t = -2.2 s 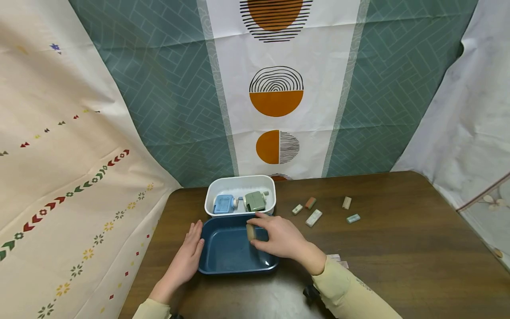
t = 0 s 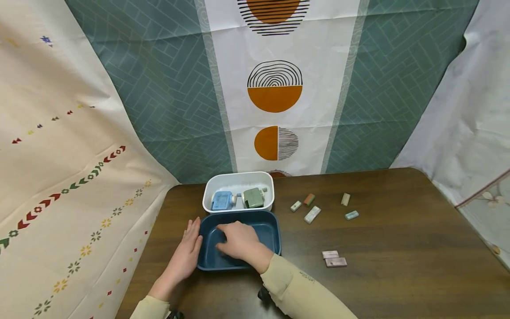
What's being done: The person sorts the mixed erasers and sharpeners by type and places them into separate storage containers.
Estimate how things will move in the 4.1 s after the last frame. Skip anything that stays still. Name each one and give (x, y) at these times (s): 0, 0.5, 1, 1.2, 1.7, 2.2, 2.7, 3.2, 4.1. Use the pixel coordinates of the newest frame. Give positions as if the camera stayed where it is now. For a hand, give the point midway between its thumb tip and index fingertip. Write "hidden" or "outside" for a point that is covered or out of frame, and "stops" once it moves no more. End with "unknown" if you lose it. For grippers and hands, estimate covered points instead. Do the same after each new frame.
right hand: (214, 238) (219, 233) (235, 227) (250, 227) (299, 224) (326, 233) (330, 245) stops

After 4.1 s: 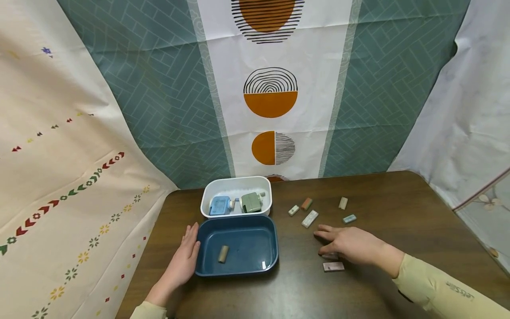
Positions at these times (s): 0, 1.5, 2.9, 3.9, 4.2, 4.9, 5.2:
small pale pink eraser: (329, 255) (330, 250) (317, 243) (281, 236) (266, 238) (248, 246) (240, 245)
right hand: (327, 252) (327, 251) (315, 244) (279, 239) (264, 241) (245, 248) (235, 244)

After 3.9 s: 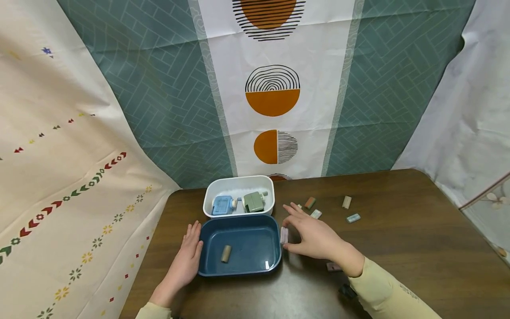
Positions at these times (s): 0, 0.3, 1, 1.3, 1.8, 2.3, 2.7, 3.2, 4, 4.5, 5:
small pale pink eraser: (284, 236) (269, 238) (251, 246) (242, 245) (237, 240) stops
right hand: (282, 239) (267, 241) (248, 247) (238, 244) (236, 239) (238, 237) (245, 233) (267, 225) (303, 230) (320, 240) (329, 257)

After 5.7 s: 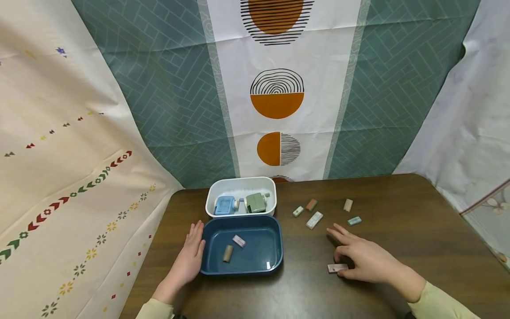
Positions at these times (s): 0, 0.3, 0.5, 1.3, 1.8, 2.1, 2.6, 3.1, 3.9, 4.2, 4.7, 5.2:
long pink eraser: (338, 268) (338, 265) (338, 264) (338, 264) (337, 264) (338, 265) (337, 264) (337, 264) (331, 260) (323, 257) (310, 246) (295, 242)
right hand: (337, 271) (338, 269) (339, 267) (337, 268) (336, 269) (338, 268) (338, 267) (338, 268) (334, 263) (323, 260) (309, 249) (294, 244)

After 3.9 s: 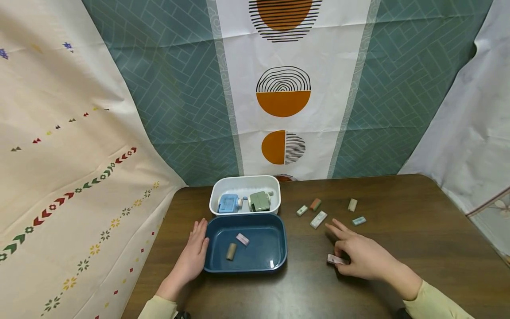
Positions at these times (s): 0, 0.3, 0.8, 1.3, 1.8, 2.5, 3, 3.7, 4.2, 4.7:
long pink eraser: (336, 261) (328, 257) (315, 245) (300, 241) (285, 242) (276, 242) (272, 241) (263, 242) (258, 239) (251, 235)
right hand: (339, 263) (328, 260) (314, 249) (299, 244) (283, 245) (275, 246) (271, 245) (262, 245) (259, 242) (253, 240)

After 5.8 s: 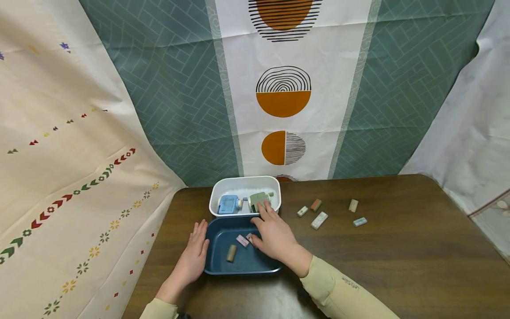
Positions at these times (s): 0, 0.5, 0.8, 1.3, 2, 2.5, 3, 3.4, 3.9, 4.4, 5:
right hand: (249, 230) (252, 230) (255, 228) (271, 222) (290, 216) (306, 213) (318, 218) stops

